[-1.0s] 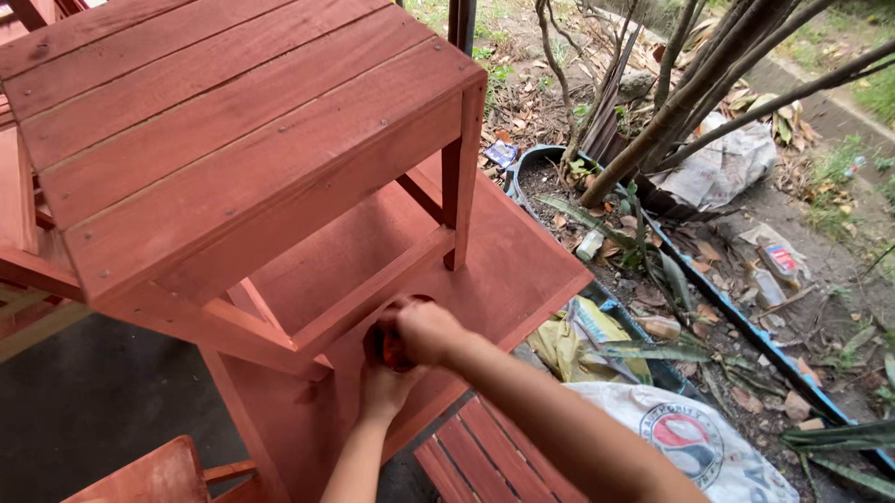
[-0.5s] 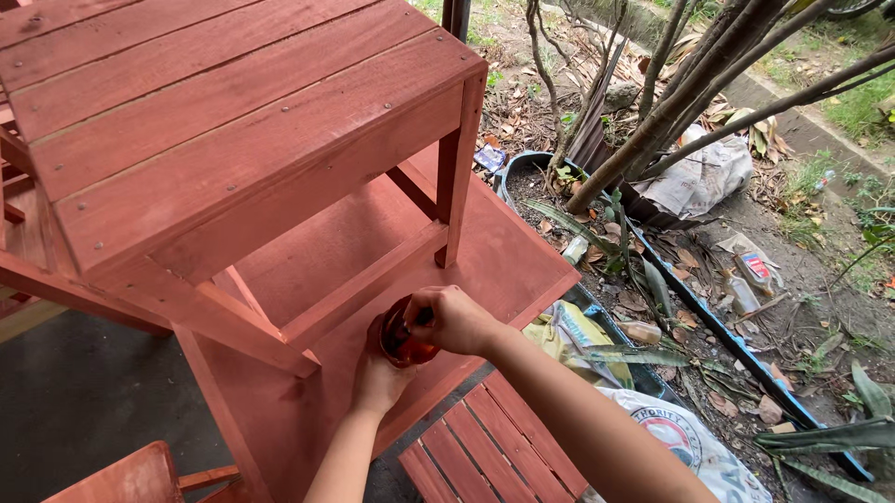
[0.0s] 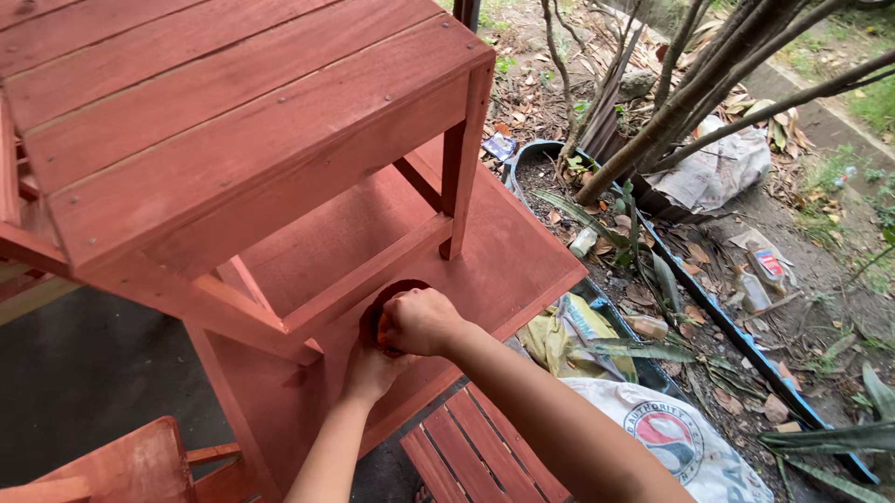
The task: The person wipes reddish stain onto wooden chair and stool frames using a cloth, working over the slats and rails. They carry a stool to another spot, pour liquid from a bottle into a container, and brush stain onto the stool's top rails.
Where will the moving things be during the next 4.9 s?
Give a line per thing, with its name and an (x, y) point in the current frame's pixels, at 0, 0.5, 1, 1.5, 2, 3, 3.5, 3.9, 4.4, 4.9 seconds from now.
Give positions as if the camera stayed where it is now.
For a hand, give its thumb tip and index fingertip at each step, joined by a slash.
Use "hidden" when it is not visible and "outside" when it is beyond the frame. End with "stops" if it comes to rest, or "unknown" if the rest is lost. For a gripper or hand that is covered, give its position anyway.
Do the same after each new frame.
small round stain container: (390, 317) (402, 315) (392, 314) (405, 295) stops
paintbrush with yellow and black handle: (413, 304) (410, 293) (397, 301) (412, 280) (406, 288) (445, 260) (423, 282) (429, 284) (426, 288) (465, 247)
left hand: (420, 352)/(384, 306) (421, 347)/(389, 292) (422, 344)/(392, 294) (419, 335)/(400, 281) (420, 338)/(397, 287) (419, 337)/(391, 285) (419, 334)/(389, 286) (420, 335)/(384, 284) (421, 333)/(388, 286) (414, 333)/(375, 267)
right hand: (392, 336)/(399, 324) (396, 298)/(404, 282) (394, 302)/(390, 282) (412, 278)/(415, 269) (405, 294)/(406, 285) (464, 244)/(460, 239) (437, 299)/(430, 292) (435, 281)/(440, 275) (443, 274)/(450, 276) (505, 224)/(499, 225)

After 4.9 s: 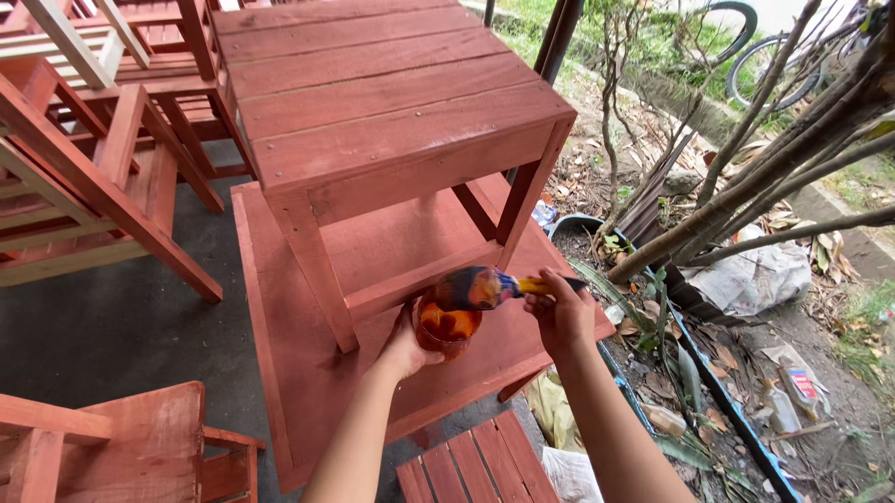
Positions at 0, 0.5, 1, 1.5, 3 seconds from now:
paintbrush with yellow and black handle: (512, 286) (475, 124) (407, 95) (577, 40) (408, 100)
left hand: (447, 357)/(425, 289) (271, 228)/(266, 229) (257, 170)/(283, 177) (260, 170)/(284, 172) (251, 136)/(240, 102)
right hand: (553, 273)/(547, 273) (552, 84)/(530, 99) (413, 60)/(446, 67) outside (421, 53)/(438, 61)

